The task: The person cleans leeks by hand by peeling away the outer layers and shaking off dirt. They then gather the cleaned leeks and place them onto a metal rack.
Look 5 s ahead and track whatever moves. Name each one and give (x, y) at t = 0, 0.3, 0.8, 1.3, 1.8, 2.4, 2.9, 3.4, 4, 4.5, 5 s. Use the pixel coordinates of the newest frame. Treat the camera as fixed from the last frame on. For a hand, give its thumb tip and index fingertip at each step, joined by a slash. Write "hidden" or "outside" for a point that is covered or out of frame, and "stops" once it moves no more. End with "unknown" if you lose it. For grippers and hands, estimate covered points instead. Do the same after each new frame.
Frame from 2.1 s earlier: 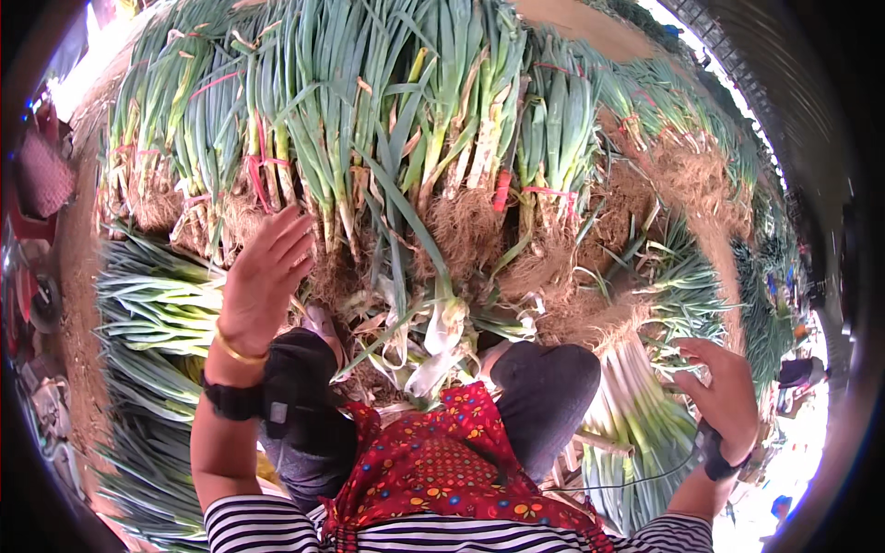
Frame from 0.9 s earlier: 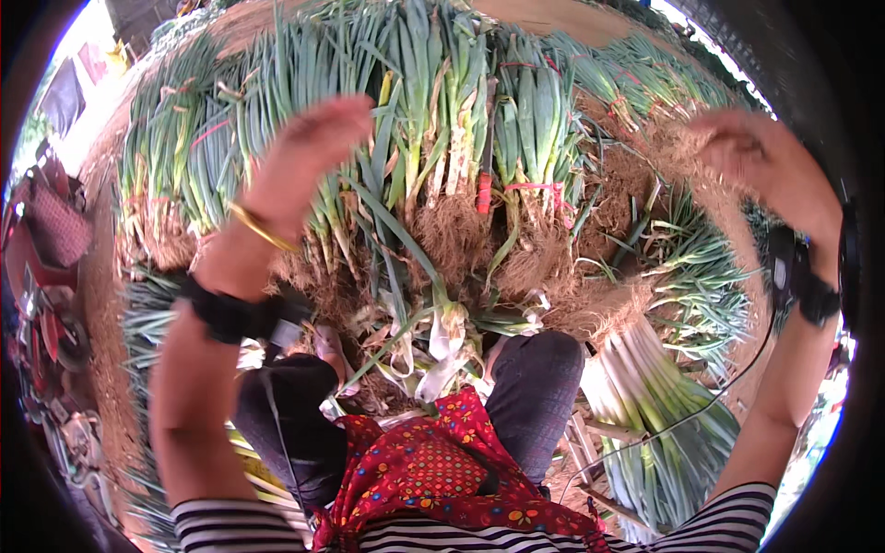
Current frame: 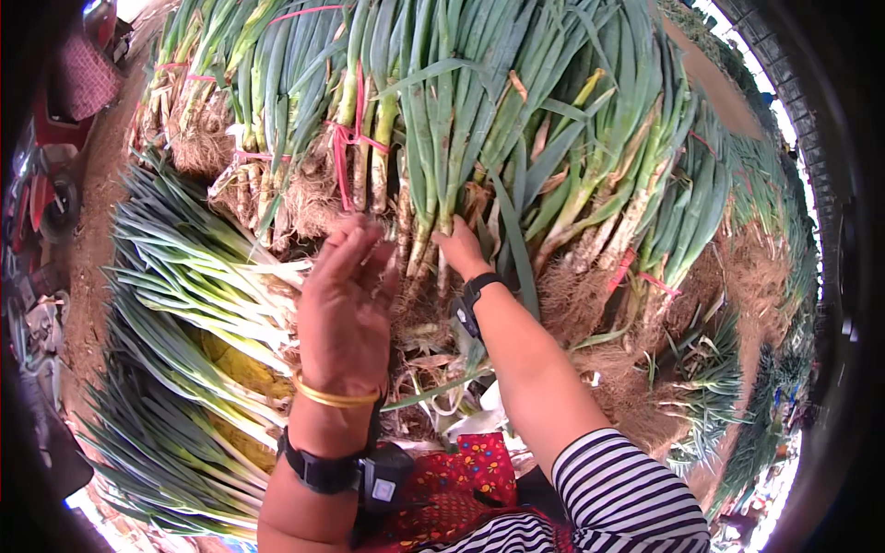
leek with long green leaves: (451, 173) (431, 178) (532, 299) (612, 361) (619, 243) (541, 263) (441, 273) (299, 248) (393, 348) (280, 233) (273, 265)
left hand: (346, 228)/(357, 218) (335, 231)/(346, 223) (442, 275)/(448, 247) (603, 411)/(605, 333) (579, 356)/(546, 277) (543, 339)/(527, 274) (502, 321)/(451, 244) (371, 228)/(348, 222) (403, 227)/(385, 232) (292, 213)/(302, 207) (271, 268)/(265, 234)
right hand: (434, 231)/(455, 216) (416, 229)/(432, 222) (494, 411)/(482, 356) (567, 455)/(581, 411) (551, 348)/(544, 332) (687, 405)/(717, 388) (571, 370)/(568, 347) (515, 445)/(513, 434) outside (599, 509)/(599, 499) (594, 493)/(617, 445)

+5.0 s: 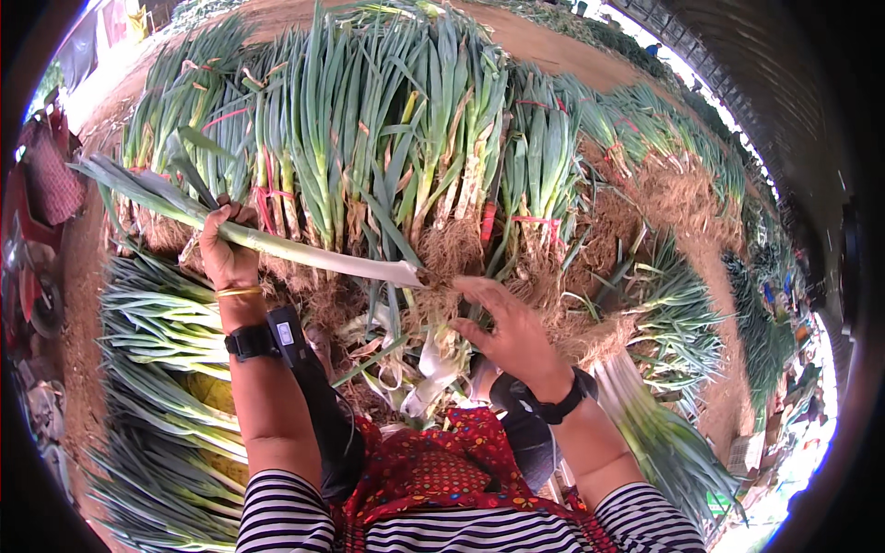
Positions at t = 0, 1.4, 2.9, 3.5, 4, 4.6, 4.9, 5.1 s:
leek with long green leaves: (228, 229) (248, 234) (271, 222) (327, 228) (236, 218) (289, 207) (292, 212) (261, 209)
left hand: (226, 208)/(224, 201) (255, 213)/(251, 182) (297, 223)/(286, 200) (357, 232)/(344, 191) (236, 193)/(241, 159) (314, 200)/(300, 154) (311, 190)/(293, 158) (274, 179)/(264, 161)
right hand: (459, 325)/(462, 284) (423, 313)/(418, 315) (486, 336)/(492, 332) (370, 241)/(368, 243) (507, 279)/(508, 286) (341, 244)/(340, 223) (338, 269)/(343, 259) (365, 379)/(367, 366)

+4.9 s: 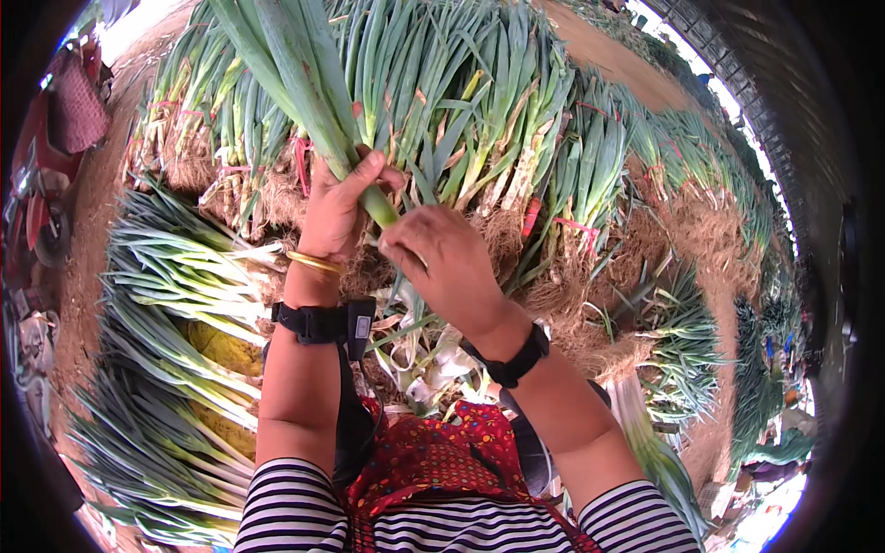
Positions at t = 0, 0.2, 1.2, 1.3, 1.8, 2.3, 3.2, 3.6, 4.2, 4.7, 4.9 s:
leek with long green leaves: (353, 173) (317, 162) (298, 162) (288, 153) (288, 172) (291, 179) (134, 337) hidden hidden hidden hidden
leek with long green leaves: hidden hidden hidden hidden hidden hidden hidden (373, 169) (373, 169) (379, 171) (390, 156)
left hand: (380, 153)/(359, 113) (336, 132)/(324, 111) (296, 157)/(295, 128) (281, 153)/(283, 119) (283, 150)/(289, 132) (282, 147)/(296, 140) (140, 308)/(128, 308) (225, 87)/(262, 83) (327, 191)/(330, 188) (330, 186)/(338, 184) (325, 183)/(333, 179)
right hand: (394, 244)/(402, 235) (402, 367)/(407, 353) (457, 252)/(469, 209) (460, 244)/(464, 208) (427, 258)/(433, 216) (517, 223)/(483, 215) (521, 339)/(516, 313) (500, 177)/(501, 162) (378, 236)/(383, 235) (361, 238)/(375, 245) (388, 216)/(388, 223)

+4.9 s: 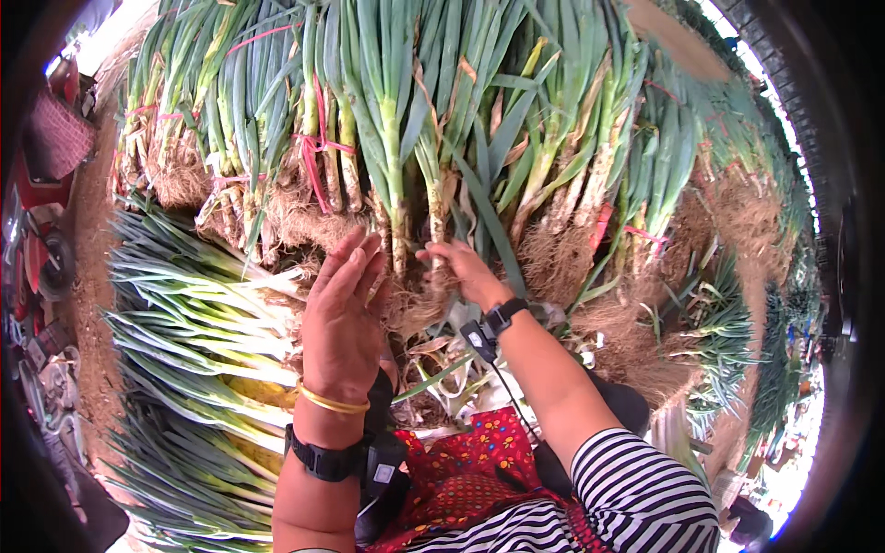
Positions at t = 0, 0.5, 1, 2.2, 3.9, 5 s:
leek with long green leaves: (430, 163) (536, 282) (481, 279) (242, 267) (420, 413) (539, 411)
left hand: (351, 256)/(359, 230) (444, 246)/(481, 236) (526, 313)/(523, 277) (211, 239)/(213, 232) (305, 207)/(323, 222) (603, 437)/(604, 378)
right hand: (432, 243)/(430, 245) (601, 495)/(552, 469) (555, 361)/(554, 338) (582, 472)/(584, 457) (579, 534)/(580, 524) (563, 432)/(548, 426)

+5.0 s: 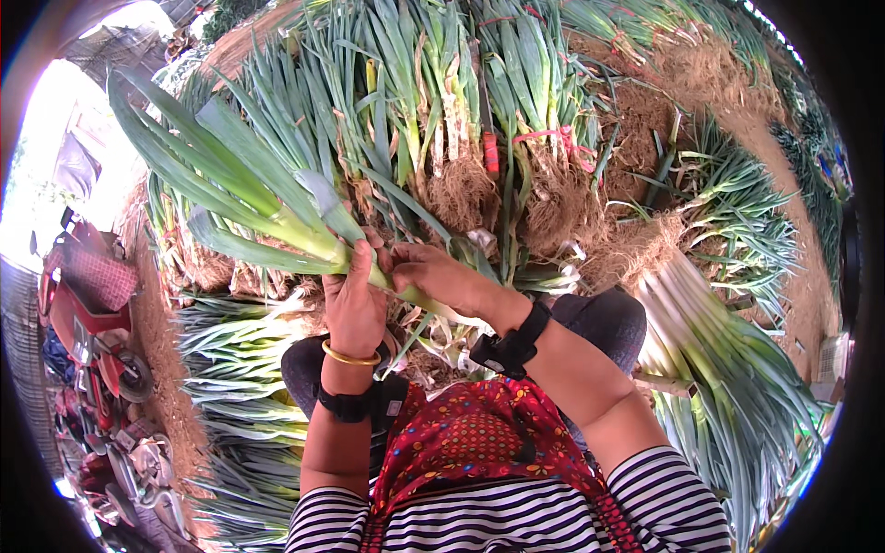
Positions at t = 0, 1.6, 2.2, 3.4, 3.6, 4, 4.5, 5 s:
leek with long green leaves: (346, 257) (321, 269) (294, 293) (305, 313) (272, 312) (328, 326) (301, 292) (326, 298)
left hand: (361, 246)/(348, 210) (321, 254)/(332, 229) (273, 275)/(293, 260) (239, 302)/(269, 290) (188, 312)/(228, 298) (206, 280)/(241, 273) (278, 281)/(276, 264) (322, 290)/(324, 269)
right hand: (393, 278)/(389, 280) (416, 269)/(420, 264) (396, 288)/(395, 265) (433, 252)/(422, 261) (463, 269)/(456, 270) (467, 287)/(480, 284) (349, 312)/(333, 274) (373, 308)/(365, 287)

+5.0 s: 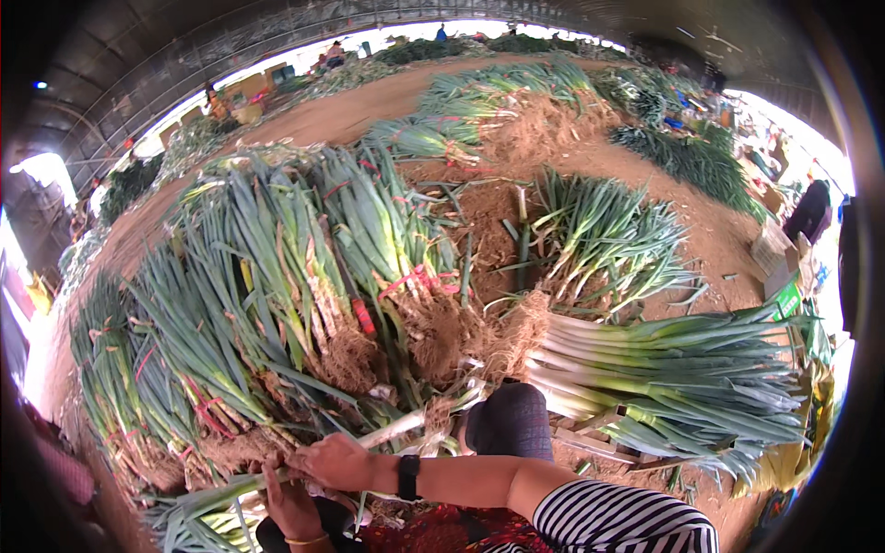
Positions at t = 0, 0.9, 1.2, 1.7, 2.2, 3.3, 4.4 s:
leek with long green leaves: (270, 478) (255, 479) (203, 491) (181, 496) (193, 499) hidden (208, 496)
left hand: (264, 473)/(259, 457) (251, 475)/(254, 454) (167, 478)/(175, 467) (133, 476)/(146, 469) (144, 482)/(156, 476) (169, 458)/(167, 447) (152, 485)/(142, 459)
right hand: (309, 477)/(297, 462) (314, 384)/(304, 403) (343, 442)/(342, 425) (411, 460)/(393, 459) (330, 475)/(305, 434) (340, 524)/(341, 525) (313, 490)/(312, 496)

